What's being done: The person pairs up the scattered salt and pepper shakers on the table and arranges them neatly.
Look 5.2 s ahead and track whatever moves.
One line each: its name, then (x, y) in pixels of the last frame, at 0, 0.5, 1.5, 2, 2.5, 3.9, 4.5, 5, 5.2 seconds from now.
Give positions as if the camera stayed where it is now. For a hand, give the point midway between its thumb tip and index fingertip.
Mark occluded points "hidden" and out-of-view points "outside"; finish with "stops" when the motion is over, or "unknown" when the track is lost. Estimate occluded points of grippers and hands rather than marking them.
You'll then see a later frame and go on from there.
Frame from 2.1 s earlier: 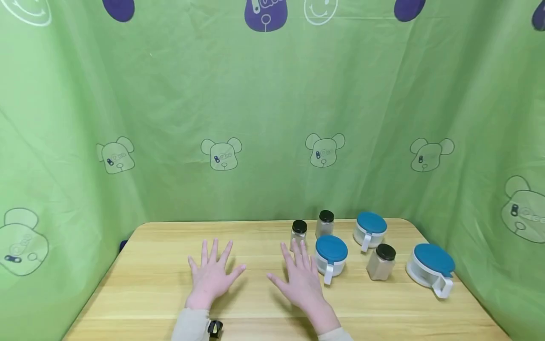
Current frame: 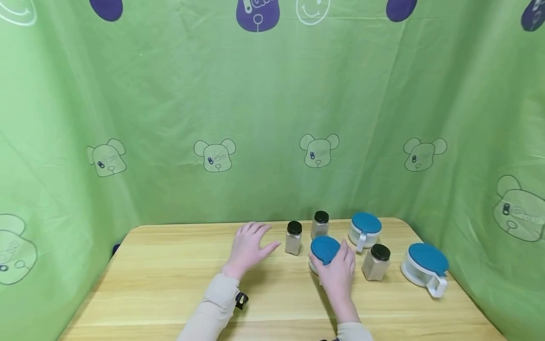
glass shaker with black lid: (293, 238) (293, 238) (293, 238) (294, 237) (294, 239) (286, 242) (278, 242) (270, 246) (265, 247)
white seasoning pot with blue lid: (325, 257) (326, 257) (325, 257) (325, 257) (325, 256) (327, 255) (320, 254) (311, 256) (308, 256)
left hand: (289, 233) (297, 231) (308, 231) (309, 232) (308, 233) (301, 234) (293, 235) (283, 239) (279, 240)
right hand: (340, 246) (342, 250) (341, 252) (341, 252) (341, 253) (342, 250) (334, 249) (324, 249) (321, 250)

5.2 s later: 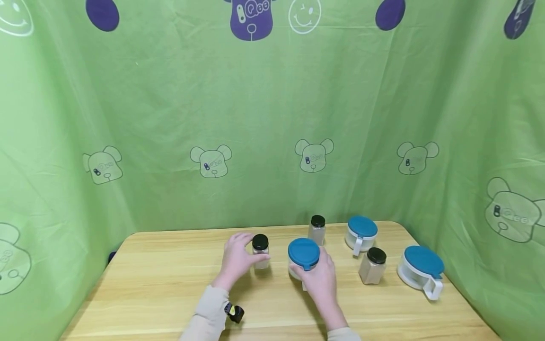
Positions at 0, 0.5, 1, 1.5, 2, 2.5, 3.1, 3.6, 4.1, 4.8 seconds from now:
glass shaker with black lid: (261, 251) (248, 254) (239, 255) (229, 258) (220, 259) (211, 261) (202, 266) (192, 268) (181, 267) (169, 266)
white seasoning pot with blue lid: (304, 260) (300, 260) (292, 261) (285, 263) (274, 265) (264, 266) (253, 266) (243, 267) (233, 266) (218, 266)
left hand: (276, 244) (263, 246) (254, 247) (244, 250) (235, 252) (227, 254) (219, 258) (207, 259) (197, 257) (183, 256)
right hand: (317, 253) (314, 254) (307, 255) (299, 257) (289, 258) (279, 259) (267, 261) (257, 260) (249, 259) (235, 258)

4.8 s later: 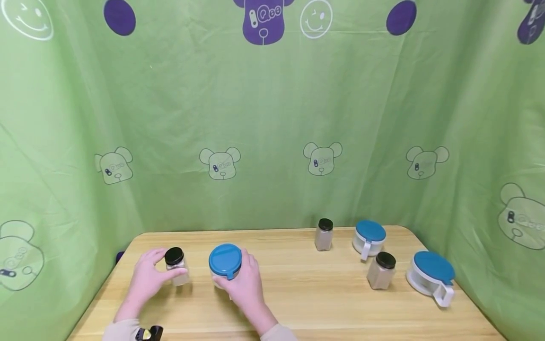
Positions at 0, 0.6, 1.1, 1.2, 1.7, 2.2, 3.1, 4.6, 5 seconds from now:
glass shaker with black lid: (177, 266) (170, 267) (164, 269) (164, 270) (160, 275) (159, 277) stops
white seasoning pot with blue lid: (227, 267) (212, 271) (204, 272) (202, 272) (196, 274) (194, 276) (188, 279) stops
left hand: (191, 257) (182, 259) (178, 261) (178, 262) (175, 266) (175, 269) stops
right hand: (243, 260) (228, 264) (220, 265) (219, 265) (213, 267) (210, 270) (203, 274) (201, 277) (199, 276)

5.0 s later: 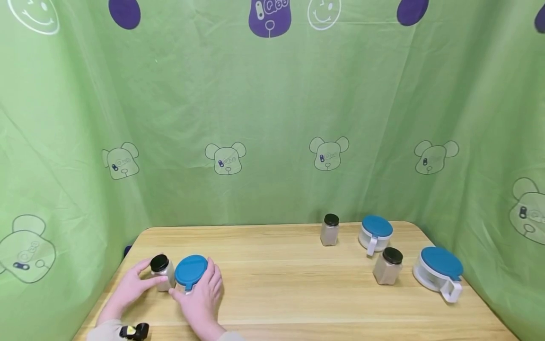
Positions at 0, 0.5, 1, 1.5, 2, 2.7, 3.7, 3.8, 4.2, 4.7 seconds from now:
left hand: (178, 264) (175, 257) (175, 252) (180, 248) (194, 249) (216, 253) (245, 265) (247, 266) (257, 271) (266, 277)
right hand: (206, 271) (206, 266) (212, 263) (225, 263) (231, 270) (252, 280) (279, 287) (281, 286) (295, 274) (313, 257)

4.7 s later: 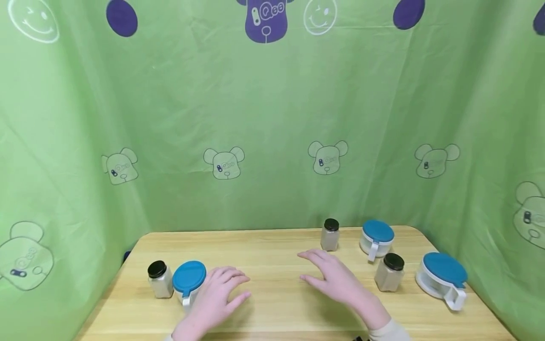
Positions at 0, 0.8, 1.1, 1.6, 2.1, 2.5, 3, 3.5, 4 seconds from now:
left hand: (264, 284) (280, 282) (288, 276) (304, 268) (316, 263) (325, 261) (334, 261) (346, 262) (362, 262)
right hand: (312, 263) (333, 249) (343, 251) (362, 252) (380, 253) (396, 252) (412, 250) (428, 250) (443, 253)

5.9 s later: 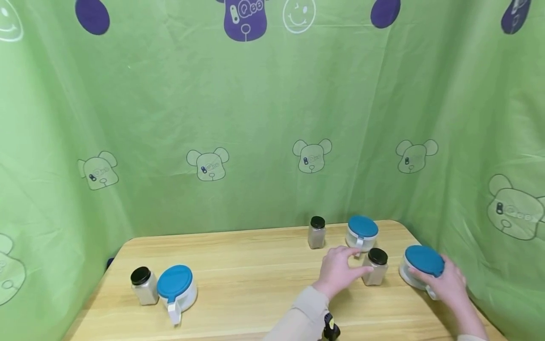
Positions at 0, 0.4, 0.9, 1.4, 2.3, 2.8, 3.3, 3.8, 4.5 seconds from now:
glass shaker with black lid: (375, 266) (375, 266) (374, 266) (375, 266) (375, 268) (373, 271) (372, 272) (364, 272) (352, 273)
white seasoning pot with blue lid: (422, 268) (423, 267) (423, 267) (423, 267) (424, 266) (423, 263) (421, 261) (414, 261) (403, 260)
left hand: (379, 258) (383, 258) (388, 260) (390, 260) (390, 261) (388, 263) (388, 265) (379, 264) (368, 266)
right hand: (439, 256) (439, 257) (439, 258) (439, 260) (440, 258) (439, 256) (436, 254) (429, 254) (418, 252)

